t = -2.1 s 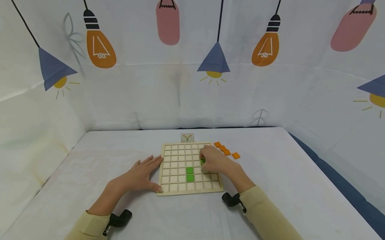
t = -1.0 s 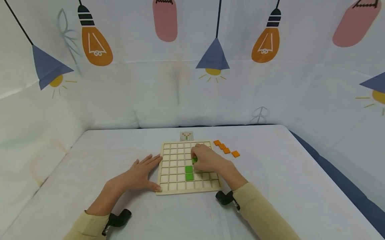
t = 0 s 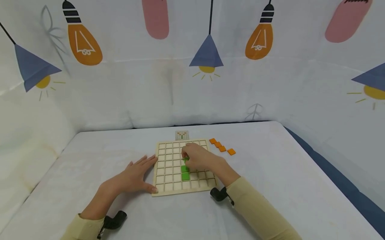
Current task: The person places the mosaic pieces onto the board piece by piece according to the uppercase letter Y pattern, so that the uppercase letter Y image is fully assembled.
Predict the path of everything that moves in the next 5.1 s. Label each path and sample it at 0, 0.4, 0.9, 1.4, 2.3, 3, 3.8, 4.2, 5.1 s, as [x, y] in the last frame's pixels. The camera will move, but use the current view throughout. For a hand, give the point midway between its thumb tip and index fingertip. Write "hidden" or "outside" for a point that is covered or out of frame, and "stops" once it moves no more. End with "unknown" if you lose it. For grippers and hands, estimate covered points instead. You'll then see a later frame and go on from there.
right hand: [185, 162] [186, 161] [184, 162] [182, 164] [183, 163] [194, 158] [209, 155] [217, 153] [232, 154]

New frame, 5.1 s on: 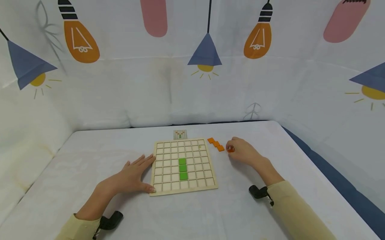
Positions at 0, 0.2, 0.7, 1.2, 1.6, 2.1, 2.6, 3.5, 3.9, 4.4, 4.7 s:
orange square mosaic tile: [231, 150] [232, 150] [235, 150] [237, 151] [236, 152] [235, 152] [231, 151] [222, 148] [218, 148] [211, 149] [207, 149]
right hand: [230, 154] [231, 154] [235, 153] [238, 154] [239, 155] [237, 155] [232, 154] [223, 152] [219, 151] [212, 152] [208, 152]

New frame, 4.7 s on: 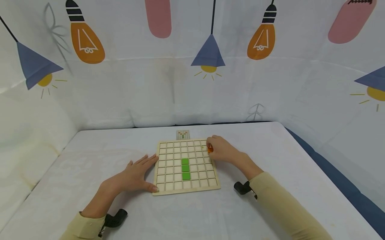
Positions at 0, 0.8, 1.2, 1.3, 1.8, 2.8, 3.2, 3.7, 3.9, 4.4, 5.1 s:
orange square mosaic tile: [210, 149] [198, 148] [193, 149] [192, 149] [186, 148] [174, 148] [171, 148] [169, 149] stops
right hand: [210, 153] [198, 151] [193, 151] [192, 151] [185, 151] [174, 152] [171, 152] stops

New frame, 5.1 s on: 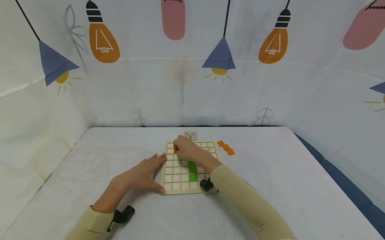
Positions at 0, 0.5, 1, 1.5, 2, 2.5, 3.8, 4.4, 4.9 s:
right hand: [177, 153] [177, 153] [180, 153] [186, 148] [194, 149] [201, 150] [220, 147] [230, 150] [231, 151]

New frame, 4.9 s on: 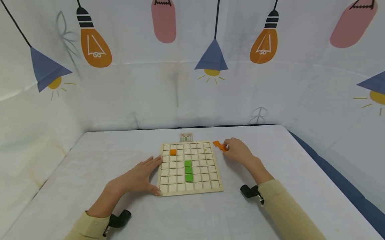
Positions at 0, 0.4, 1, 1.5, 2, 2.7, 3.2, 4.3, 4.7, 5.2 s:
orange square mosaic tile: [226, 149] [225, 149] [225, 150] [224, 150] [220, 149] [213, 149] [209, 150] [198, 153] [194, 154] [192, 155]
right hand: [226, 151] [227, 151] [227, 152] [226, 152] [222, 151] [215, 151] [210, 152] [199, 156] [196, 156] [192, 158]

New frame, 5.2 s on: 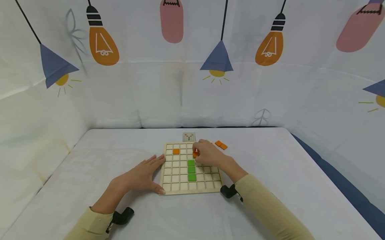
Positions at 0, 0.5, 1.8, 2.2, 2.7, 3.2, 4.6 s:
orange square mosaic tile: [196, 155] [191, 155] [184, 156] stops
right hand: [196, 158] [192, 158] [185, 159] [184, 159] [184, 158] [183, 158] [195, 154]

